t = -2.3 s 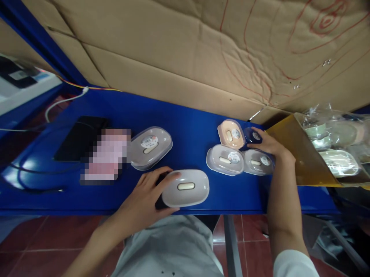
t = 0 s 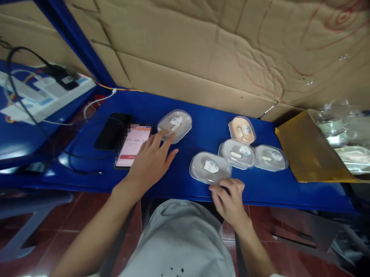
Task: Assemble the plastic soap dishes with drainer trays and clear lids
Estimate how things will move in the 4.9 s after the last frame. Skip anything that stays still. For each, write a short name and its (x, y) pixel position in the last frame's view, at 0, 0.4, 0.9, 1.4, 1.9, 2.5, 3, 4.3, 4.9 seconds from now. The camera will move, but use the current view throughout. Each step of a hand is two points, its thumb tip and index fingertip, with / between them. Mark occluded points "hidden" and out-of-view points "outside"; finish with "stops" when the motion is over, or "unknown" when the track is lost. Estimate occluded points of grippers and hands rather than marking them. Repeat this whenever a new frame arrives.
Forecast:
gray drainer tray: (210, 168) (200, 134) (205, 127) (203, 130) stops
gray drainer tray: (175, 126) (186, 108) (186, 108) (189, 106) (183, 109) (185, 107) (187, 109) (185, 110) (187, 103)
gray drainer tray: (236, 155) (236, 155) (226, 148) (221, 148) (221, 148) (221, 148) (221, 148) (220, 148) (242, 128)
peach drainer tray: (242, 131) (242, 131) (242, 131) (241, 127) (246, 132) (245, 128) (257, 126) (260, 129) (260, 129)
clear lid with sticker: (210, 166) (200, 131) (205, 125) (204, 127) stops
clear lid with sticker: (175, 124) (186, 105) (186, 105) (186, 101) (167, 105) (154, 104) stops
clear lid with sticker: (237, 152) (237, 152) (233, 146) (241, 138) stops
clear lid with sticker: (243, 129) (243, 129) (243, 129) (244, 127) (264, 128) (273, 135) stops
cream soap dish base: (210, 170) (200, 135) (203, 128) stops
cream soap dish base: (175, 128) (196, 113) stops
cream soap dish base: (236, 155) (236, 155) (229, 150) (224, 154) stops
left hand: (176, 150)/(175, 135) (191, 167)/(195, 146) (202, 131)/(204, 115) (194, 107)/(191, 99) (177, 105)/(170, 102) (185, 116)/(187, 109) (187, 115)/(190, 109) (190, 117)/(189, 113) (182, 106)/(189, 98)
right hand: (216, 190)/(208, 187) (220, 176)/(210, 159) (231, 159)/(230, 147) (240, 125)/(244, 120) (261, 128)/(260, 122) (241, 130)/(241, 128) (255, 127)/(252, 123) (217, 149)/(216, 143) (234, 132)/(233, 124)

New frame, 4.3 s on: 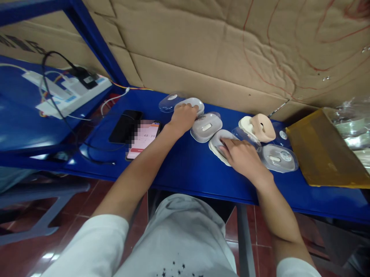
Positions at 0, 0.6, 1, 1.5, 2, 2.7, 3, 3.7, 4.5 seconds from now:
gray drainer tray: (206, 128) (206, 128) (208, 130) (211, 133) (214, 131) (220, 122) stops
gray drainer tray: (192, 107) (193, 100) (196, 106) (199, 108) (192, 108) stops
gray drainer tray: (225, 145) (247, 124) (250, 134) stops
gray drainer tray: (279, 158) (279, 158) (279, 158) (279, 158) (279, 158) (275, 159) (277, 170) (254, 175) (283, 155)
clear lid with sticker: (207, 125) (207, 125) (209, 128) (213, 128) (219, 110) stops
clear lid with sticker: (280, 157) (280, 157) (280, 157) (280, 157) (280, 157) (277, 158) (278, 169) (270, 163) hidden
cream soap dish base: (221, 153) (221, 153) (221, 153) (221, 153) (221, 153) (230, 167) (230, 166) (213, 164) (213, 163)
cream soap dish base: (277, 160) (277, 160) (277, 160) (277, 160) (277, 160) (276, 168) (276, 171) (254, 176) (251, 171)
left hand: (196, 114)/(195, 111) (189, 103)/(195, 95) (196, 108)/(202, 101) (203, 107)/(209, 102) (218, 139)/(222, 120) (227, 173)/(234, 158) (225, 179)/(229, 169) (230, 192)/(246, 179) (206, 178)/(213, 170)
right hand: (222, 146)/(222, 140) (240, 130)/(239, 122) (218, 140)/(207, 133) (211, 140)/(209, 135) (219, 131)/(216, 128) (269, 152)/(267, 141) (274, 178)/(284, 163) (271, 168)/(276, 159) (279, 170)/(279, 161)

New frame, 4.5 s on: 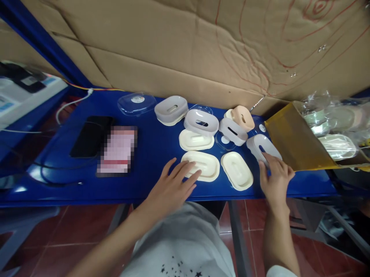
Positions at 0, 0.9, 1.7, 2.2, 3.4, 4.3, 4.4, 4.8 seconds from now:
cream soap dish base: (200, 166) (201, 167) (201, 167) (201, 167) (201, 167) (201, 168) (203, 170) (219, 167)
cream soap dish base: (236, 170) (236, 170) (236, 170) (236, 170) (236, 170) (236, 170) (236, 170) (250, 171)
left hand: (193, 183)/(201, 173) (186, 183)/(190, 173) (186, 182)/(189, 173) (186, 182)/(190, 173) (186, 182)/(190, 173) (187, 184)/(192, 175) (188, 186)/(195, 177) (191, 170)/(199, 157)
right hand: (262, 164)/(261, 155) (221, 179)/(218, 173) (221, 179)/(218, 173) (221, 179)/(218, 172) (221, 179)/(218, 172) (223, 180)/(216, 173) (221, 182)/(214, 175) (229, 181)/(226, 175)

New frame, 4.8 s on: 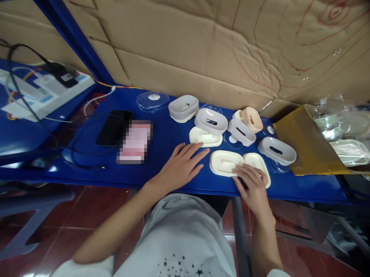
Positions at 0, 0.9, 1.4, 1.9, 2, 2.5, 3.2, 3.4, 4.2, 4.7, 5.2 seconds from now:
gray drainer tray: (211, 121) (197, 142) (197, 149) (196, 147) (195, 147) (193, 146) stops
clear lid with sticker: (212, 109) (212, 109) (212, 109) (212, 109) (212, 109) (212, 109) (205, 127) (214, 120) (183, 147) (186, 147) (187, 146)
cream soap dish base: (205, 138) (196, 157) (196, 155) (195, 153) (195, 152) (193, 148) (188, 148) (189, 149) (189, 152) (190, 151) (190, 149)
cream soap dish base: (227, 163) (236, 161) stops
left hand: (200, 163)/(207, 152) (186, 161)/(189, 143) (186, 161)/(192, 151) (186, 160)/(192, 149) (185, 159)/(190, 148) (183, 159)/(189, 150) (185, 158)/(183, 155) (189, 159)/(183, 143) (190, 162)/(181, 140) (190, 161)/(184, 142) (190, 161)/(185, 143)
right hand: (235, 178)/(232, 172) (209, 151)/(203, 149) (201, 162)/(201, 160) (198, 161)/(200, 161) (198, 160)/(200, 159) (194, 160)/(192, 155) (209, 141)/(208, 140) (223, 128)/(220, 128) (196, 153)/(195, 137) (197, 162)/(195, 144) (194, 162)/(193, 148)

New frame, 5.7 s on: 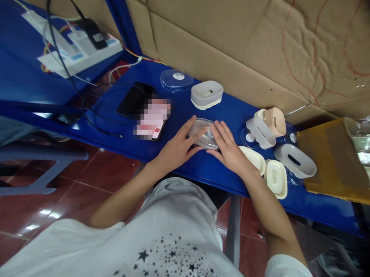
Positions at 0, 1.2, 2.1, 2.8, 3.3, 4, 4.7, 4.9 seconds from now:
gray drainer tray: (205, 135) (236, 115) stops
gray drainer tray: (207, 93) (198, 89) (193, 90) (200, 102) (203, 122) (202, 135) stops
clear lid with sticker: (205, 132) (237, 113) stops
clear lid with sticker: (176, 80) (176, 80) (176, 80) (176, 80) (176, 80) (176, 80) (177, 78) (191, 80)
cream soap dish base: (205, 136) (235, 117) stops
cream soap dish base: (207, 103) (207, 103) (206, 113) (207, 136) (202, 140) (204, 138) (203, 134) (204, 135)
left hand: (202, 147)/(208, 127) (194, 98)/(199, 93) (203, 111)/(201, 103) (200, 111)/(202, 107) (201, 128)/(204, 127) (197, 148)/(206, 144) (182, 91)/(179, 72) (192, 93)/(190, 77)
right hand: (208, 150)/(210, 123) (218, 142)/(213, 132) (206, 148)/(199, 137) (202, 156)/(195, 142) (221, 142)/(212, 136) (212, 149)/(207, 140) (213, 147)/(207, 138) (215, 145)/(212, 129)

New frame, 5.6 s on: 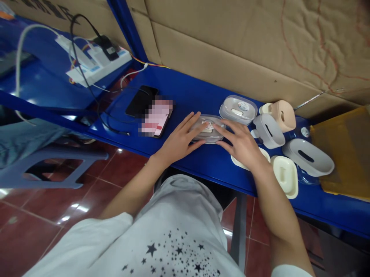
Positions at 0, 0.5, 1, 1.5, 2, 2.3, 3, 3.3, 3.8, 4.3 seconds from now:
gray drainer tray: (207, 130) (207, 131) (194, 116) stops
clear lid with sticker: (207, 128) (207, 128) (195, 114) stops
clear lid with sticker: (256, 135) (256, 135) (256, 135) (256, 135) (257, 137) (240, 154) (224, 158) (223, 157) (223, 158) (242, 144)
cream soap dish base: (206, 132) (207, 132) (194, 118) stops
cream soap dish base: (254, 158) (254, 158) (249, 156) (230, 163) (223, 160) stops
left hand: (204, 141)/(210, 124) (205, 142)/(210, 125) (203, 137)/(213, 119) (219, 167)/(217, 164) (211, 168)/(213, 161) (223, 171)/(232, 149) (214, 170)/(220, 160) (212, 170)/(218, 156) (213, 171)/(221, 153) (206, 169)/(208, 166)
right hand: (218, 141)/(211, 125) (217, 141)/(212, 126) (253, 165)/(250, 154) (275, 188)/(277, 176) (252, 145)/(250, 141) (265, 168)/(256, 163) (227, 176)/(230, 160) (224, 177)/(225, 160) (228, 179)/(230, 162) (252, 160)/(252, 145)

